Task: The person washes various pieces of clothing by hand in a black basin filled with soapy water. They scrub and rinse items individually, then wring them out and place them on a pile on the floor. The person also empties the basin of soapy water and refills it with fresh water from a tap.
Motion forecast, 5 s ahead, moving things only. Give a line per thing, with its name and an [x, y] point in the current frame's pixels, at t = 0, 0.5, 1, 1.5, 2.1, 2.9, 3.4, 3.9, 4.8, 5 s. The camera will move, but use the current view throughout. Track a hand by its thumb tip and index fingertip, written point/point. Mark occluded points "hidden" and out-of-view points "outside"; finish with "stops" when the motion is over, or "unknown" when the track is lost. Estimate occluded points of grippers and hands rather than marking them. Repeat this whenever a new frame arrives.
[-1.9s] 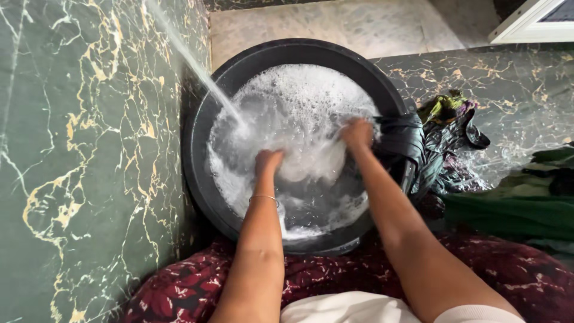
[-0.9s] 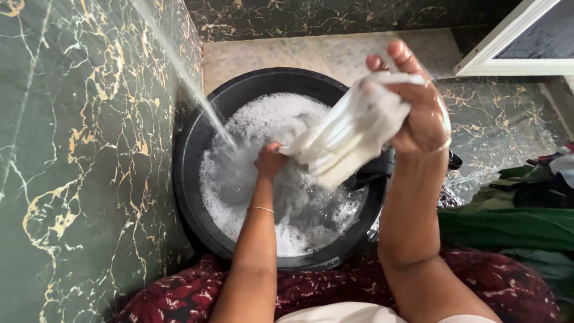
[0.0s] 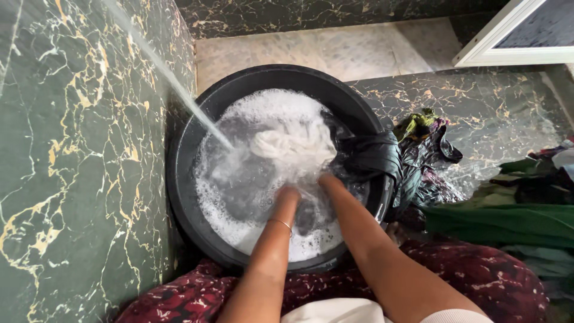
white garment: [294, 148] [303, 151] [300, 102] [297, 165] [302, 176] [290, 85] [528, 84] outside outside outside
left hand: [300, 192]/[296, 187] [324, 109]/[306, 105] [315, 9]/[273, 14] [283, 157]/[274, 145] [293, 150]/[293, 138] [279, 80]/[278, 35] [389, 65]/[385, 38] outside [489, 211]/[518, 166] [420, 187]/[432, 162]
right hand: [312, 180]/[314, 181] [319, 119]/[318, 119] [366, 65]/[363, 60] [316, 132]/[314, 123] [305, 151]/[309, 148] [282, 149]/[278, 141] [543, 37]/outside outside outside [490, 59]/[482, 65]

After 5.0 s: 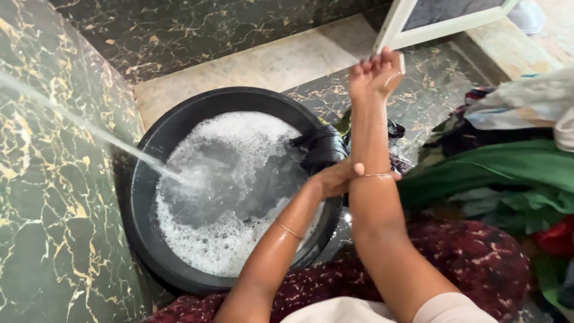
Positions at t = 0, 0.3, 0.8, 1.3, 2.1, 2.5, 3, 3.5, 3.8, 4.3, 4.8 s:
black garment: [321, 148] [321, 148] [339, 111] [261, 151] [278, 175] [274, 171] [275, 172] [272, 179] [248, 112] [284, 138] [293, 152]
left hand: [362, 167]/[372, 143] [326, 174]/[310, 130] [311, 177]/[307, 177] [254, 216]/[242, 213] [275, 172]/[262, 162] [247, 156]/[248, 168] [277, 203]/[260, 191] [280, 165]/[275, 153] [286, 162]/[284, 149] [241, 146]/[231, 134] [254, 214]/[250, 207]
right hand: [389, 47]/[386, 53] [356, 144]/[358, 143] [353, 107]/[353, 100] [264, 179]/[254, 156] [271, 137]/[280, 138] [289, 157]/[291, 138] [292, 180]/[296, 171] [273, 145]/[279, 126] [274, 60]/[278, 39] [328, 83]/[330, 65] [278, 207]/[273, 186]

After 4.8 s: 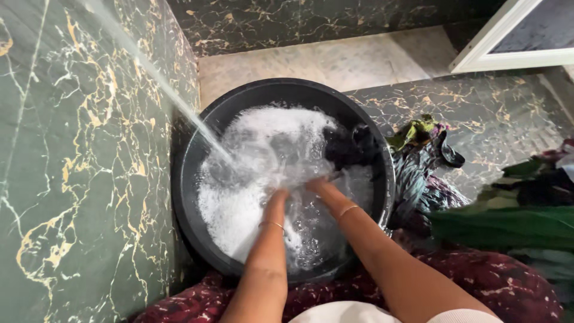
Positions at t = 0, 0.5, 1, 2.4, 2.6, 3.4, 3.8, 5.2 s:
black garment: [345, 153] [296, 168] [305, 171] [300, 167] [312, 162] [306, 189] [355, 139] hidden
left hand: [287, 204]/[284, 196] [285, 140]/[275, 133] unknown
right hand: [311, 202]/[311, 181] [296, 150]/[298, 138] [310, 122]/[309, 125] [298, 185]/[307, 172] [312, 153]/[332, 144] [317, 187]/[320, 182] [400, 94]/[403, 88] unknown

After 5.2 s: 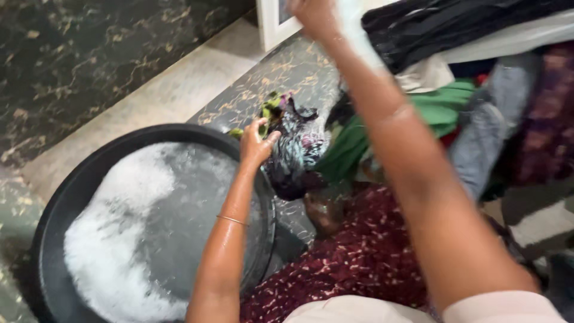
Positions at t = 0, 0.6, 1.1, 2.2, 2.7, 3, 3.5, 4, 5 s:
long black garment: [291, 144] [291, 144] [279, 89] [262, 206] [224, 183] [201, 191] [225, 189] [216, 180] [154, 187]
left hand: [279, 135]/[264, 121] [226, 157]/[221, 154] [222, 136]/[225, 137] [197, 239]/[183, 237] [185, 236]/[175, 236] [193, 223]/[185, 224] [195, 257]/[189, 261] [197, 224]/[192, 230] [77, 147]/[89, 157]

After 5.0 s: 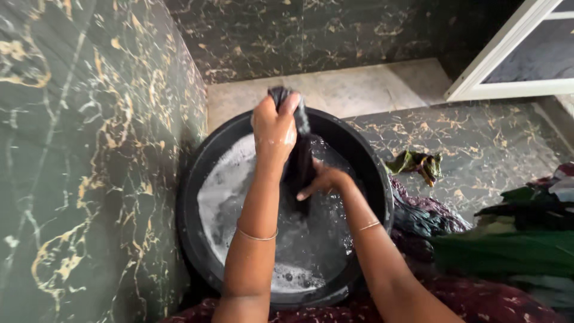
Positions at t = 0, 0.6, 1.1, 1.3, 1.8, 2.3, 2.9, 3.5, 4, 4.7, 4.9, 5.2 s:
long black garment: [299, 153] [302, 152] [308, 173] [308, 181] [337, 156] outside outside outside outside outside hidden hidden
small black garment: [422, 220] [422, 220] [422, 220] [422, 220] [422, 220] [422, 220] [422, 220] [422, 220] [422, 220] [464, 121] [421, 108] [304, 183]
maroon patterned cloth: [435, 213] [435, 213] [435, 213] [435, 213] [435, 213] [435, 213] [435, 213] [435, 213] [435, 213] [450, 147] [397, 122] [280, 183]
left hand: [294, 97]/[290, 107] [228, 90]/[224, 101] [282, 150]/[265, 145] [301, 179]/[290, 174] [340, 179]/[323, 138] [533, 160]/[520, 82] outside [388, 164]/[384, 148] [349, 172]/[345, 163] [350, 157]/[343, 151] [316, 127]/[317, 129] [255, 151]/[257, 156]
right hand: [300, 194]/[302, 156] [316, 135]/[318, 129] [317, 159]/[312, 141] [311, 201]/[310, 187] [345, 143]/[337, 124] outside outside [408, 161]/[421, 150] [383, 205]/[408, 179] [458, 141]/[472, 128] [414, 142]/[435, 115] [301, 189]/[315, 160]

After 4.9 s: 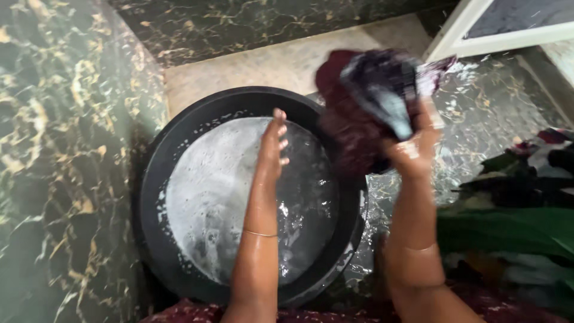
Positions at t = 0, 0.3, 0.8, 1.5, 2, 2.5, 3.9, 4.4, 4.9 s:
small black garment: [386, 90] [275, 178] [267, 219] [276, 186] [287, 176] [289, 184] [309, 124] [508, 68] outside
maroon patterned cloth: [350, 121] [243, 189] [267, 175] [274, 231] [232, 229] stops
left hand: [277, 120]/[281, 120] [215, 152]/[219, 155] [261, 198]/[232, 174] [254, 184]/[253, 180] [288, 190]/[280, 179] [279, 197]/[264, 190] [259, 126]/[248, 120] [441, 142]/[432, 126] outside
right hand: [378, 132]/[399, 99] [268, 190]/[279, 156] [267, 221]/[261, 190] [270, 184]/[281, 176] [289, 177]/[293, 166] [290, 169]/[291, 166] [331, 103]/[327, 95] unknown

